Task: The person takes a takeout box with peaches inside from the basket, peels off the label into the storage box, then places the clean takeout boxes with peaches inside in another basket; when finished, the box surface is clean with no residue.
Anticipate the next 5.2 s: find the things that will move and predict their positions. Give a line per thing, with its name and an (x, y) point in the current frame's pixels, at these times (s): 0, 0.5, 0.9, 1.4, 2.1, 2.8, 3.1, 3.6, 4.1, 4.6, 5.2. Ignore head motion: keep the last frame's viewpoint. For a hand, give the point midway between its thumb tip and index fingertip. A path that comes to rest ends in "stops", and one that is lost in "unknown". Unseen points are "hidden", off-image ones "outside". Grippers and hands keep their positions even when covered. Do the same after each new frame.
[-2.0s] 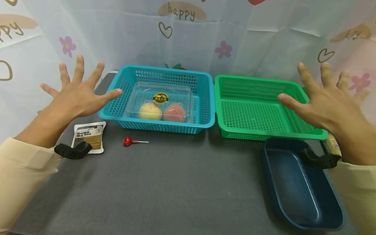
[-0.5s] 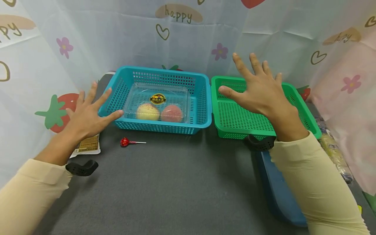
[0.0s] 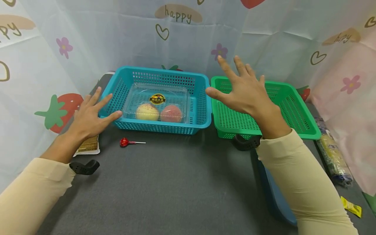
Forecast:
clear plastic takeout box with two peaches: (156, 104) (156, 104) (156, 104) (156, 104) (156, 104) (156, 104) (156, 104) (156, 102) (161, 100) (165, 94) (170, 95)
round black and yellow label: (157, 99) (157, 99) (157, 99) (157, 99) (157, 99) (157, 99) (157, 99) (156, 96) (161, 93) (166, 85) (173, 87)
right hand: (210, 77) (198, 79) (190, 80) (179, 84) (173, 93) unknown

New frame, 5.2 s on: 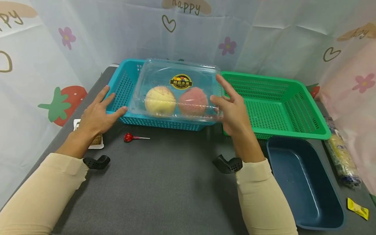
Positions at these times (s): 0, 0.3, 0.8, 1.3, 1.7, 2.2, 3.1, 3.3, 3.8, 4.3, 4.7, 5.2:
clear plastic takeout box with two peaches: (178, 91) (184, 97) (195, 112) (203, 130) (206, 144) (209, 156) (210, 162) stops
round black and yellow label: (181, 82) (187, 88) (199, 104) (209, 124) (211, 138) (214, 149) (215, 155) stops
right hand: (210, 88) (218, 95) (231, 111) (240, 130) (243, 143) (244, 153) (241, 158) stops

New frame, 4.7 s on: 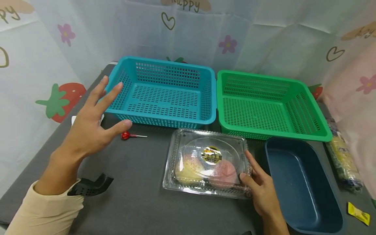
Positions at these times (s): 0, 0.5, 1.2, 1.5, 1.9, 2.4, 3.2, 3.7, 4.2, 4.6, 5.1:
left hand: (128, 105) (146, 124) (172, 142) (178, 146) (184, 146) (185, 149) stops
right hand: (237, 159) (238, 158) (238, 159) (238, 159) (238, 159) (238, 158) (233, 149) (211, 142) (207, 146) stops

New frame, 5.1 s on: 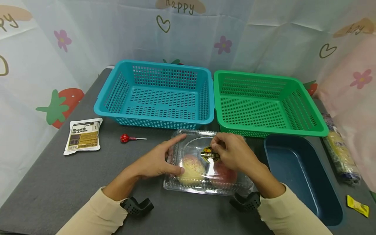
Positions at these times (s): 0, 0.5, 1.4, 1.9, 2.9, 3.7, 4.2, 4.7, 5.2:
round black and yellow label: (210, 155) (214, 150) (234, 148) (251, 149) (283, 159) (288, 164) (286, 167) (285, 171) (283, 171)
right hand: (208, 145) (212, 141) (228, 137) (245, 136) (273, 146) (278, 151) (276, 155) (274, 158) (273, 159)

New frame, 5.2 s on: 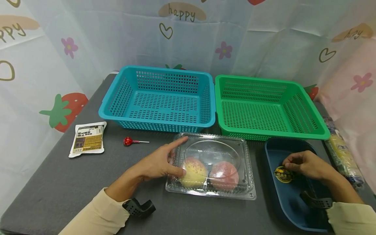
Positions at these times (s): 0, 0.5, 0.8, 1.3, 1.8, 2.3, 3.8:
clear plastic takeout box with two peaches: (211, 166) (211, 166) (211, 166) (211, 166) (211, 166) (211, 166) (225, 163)
left hand: (185, 152) (185, 152) (184, 152) (185, 152) (185, 152) (185, 152) (191, 144)
right hand: (275, 162) (279, 155) (286, 145) (307, 124) (308, 121) (303, 125) (302, 126)

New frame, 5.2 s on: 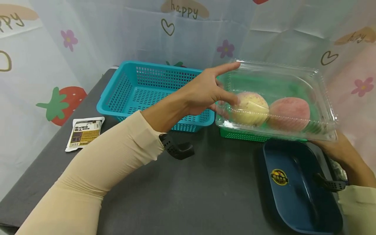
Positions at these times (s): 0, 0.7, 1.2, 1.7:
left hand: (235, 85) (247, 89) (245, 93) unknown

